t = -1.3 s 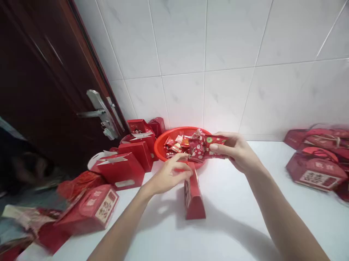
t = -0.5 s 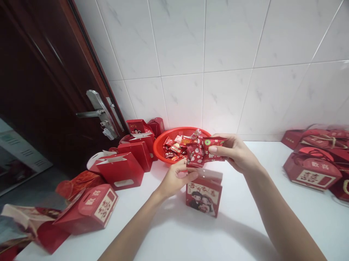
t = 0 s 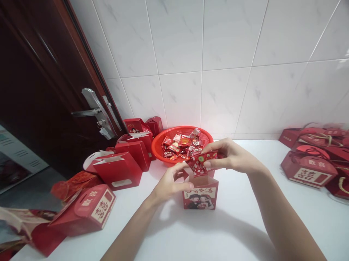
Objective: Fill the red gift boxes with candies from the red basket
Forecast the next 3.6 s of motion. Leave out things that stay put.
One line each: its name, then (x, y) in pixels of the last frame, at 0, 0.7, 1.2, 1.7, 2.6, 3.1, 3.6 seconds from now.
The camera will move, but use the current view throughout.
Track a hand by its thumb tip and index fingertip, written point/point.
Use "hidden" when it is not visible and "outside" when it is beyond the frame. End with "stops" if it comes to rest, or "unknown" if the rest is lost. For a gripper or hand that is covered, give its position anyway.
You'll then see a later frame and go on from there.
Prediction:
small red gift box with cartoon couple: (200, 193) (200, 193) (200, 193) (200, 194) (198, 189) (196, 190) (193, 187)
bunch of red patterned candy packets: (202, 162) (200, 172) (200, 177) (202, 173) hidden hidden hidden
left hand: (197, 186)/(198, 166) (196, 188)/(195, 162) (196, 188)/(197, 162) (196, 191)/(197, 164) (190, 173)/(189, 159) (187, 175)/(189, 165) (182, 174)/(185, 164)
right hand: (203, 165)/(199, 162) (206, 171)/(198, 169) (199, 176)/(194, 172) (201, 170)/(192, 170) (212, 181)/(200, 165) (205, 168)/(200, 170) (201, 166)/(196, 170)

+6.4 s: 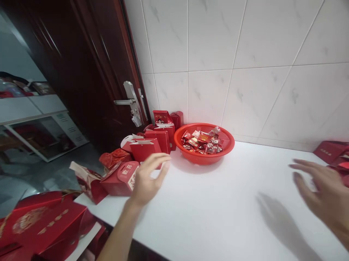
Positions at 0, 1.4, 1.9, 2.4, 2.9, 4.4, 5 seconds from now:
red gift box with oval window: (146, 152) (184, 168) (197, 180) (207, 186) stops
bunch of red and gold candy packets: hidden hidden hidden hidden (192, 132) (185, 128) (185, 129)
left hand: (167, 163)/(171, 161) (185, 163)/(188, 152) (194, 159)/(198, 155) (195, 162)/(202, 153) (194, 130)/(191, 128) (185, 127)/(184, 126) (186, 126)/(184, 125)

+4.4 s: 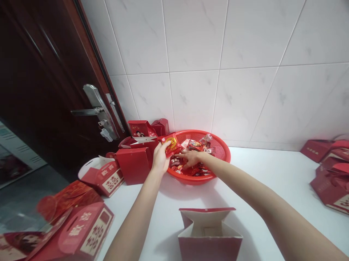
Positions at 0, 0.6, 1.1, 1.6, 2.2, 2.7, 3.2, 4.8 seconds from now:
right hand: (184, 171)/(177, 160) (183, 158)/(181, 160) (185, 156)/(188, 155) (183, 143)/(185, 144) (185, 165)/(183, 162) (185, 140)/(181, 142) (178, 141)/(180, 137) unknown

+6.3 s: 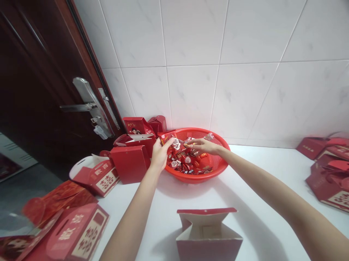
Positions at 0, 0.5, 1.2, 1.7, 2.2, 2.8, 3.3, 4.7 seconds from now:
bunch of red and gold candy packets: (171, 141) (171, 141) (171, 141) (173, 140) (177, 140) (176, 139) (176, 140) (188, 186)
left hand: (176, 138)/(171, 135) (176, 137)/(170, 135) (175, 137)/(171, 135) (178, 139)/(173, 136) (181, 141)/(175, 136) (180, 141)/(173, 136) (179, 141)/(173, 136) (195, 217)/(188, 162)
right hand: (190, 147)/(186, 146) (191, 161)/(192, 158) (191, 150)/(192, 149) (184, 136)/(189, 136) (187, 134)/(188, 138) (201, 159)/(201, 155) unknown

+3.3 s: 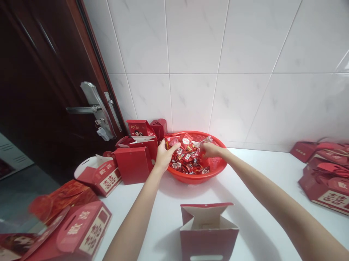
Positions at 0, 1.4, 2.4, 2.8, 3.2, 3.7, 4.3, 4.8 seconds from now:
red gift box with oval window: (208, 235) (205, 229) (205, 232) (203, 231) (203, 232) (201, 231) (198, 232) (196, 230)
bunch of red and gold candy packets: (178, 142) (193, 179) (213, 210) (210, 210) (215, 199) (207, 199) (205, 206) (206, 212)
left hand: (181, 144)/(175, 138) (199, 204)/(192, 159) (224, 231)/(225, 200) (225, 233)/(223, 198) (230, 212)/(226, 193) (214, 207)/(222, 202) (200, 206)/(211, 208) (204, 202)/(211, 209)

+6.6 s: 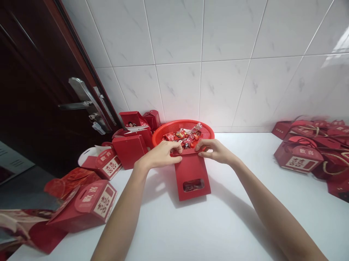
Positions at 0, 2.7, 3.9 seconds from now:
red gift box with oval window: (192, 175) hidden (307, 178)
second red gift box with oval window: (130, 152) (117, 155) (148, 187)
right hand: (198, 154)/(197, 153) (134, 145)/(132, 137) (169, 164)/(168, 165)

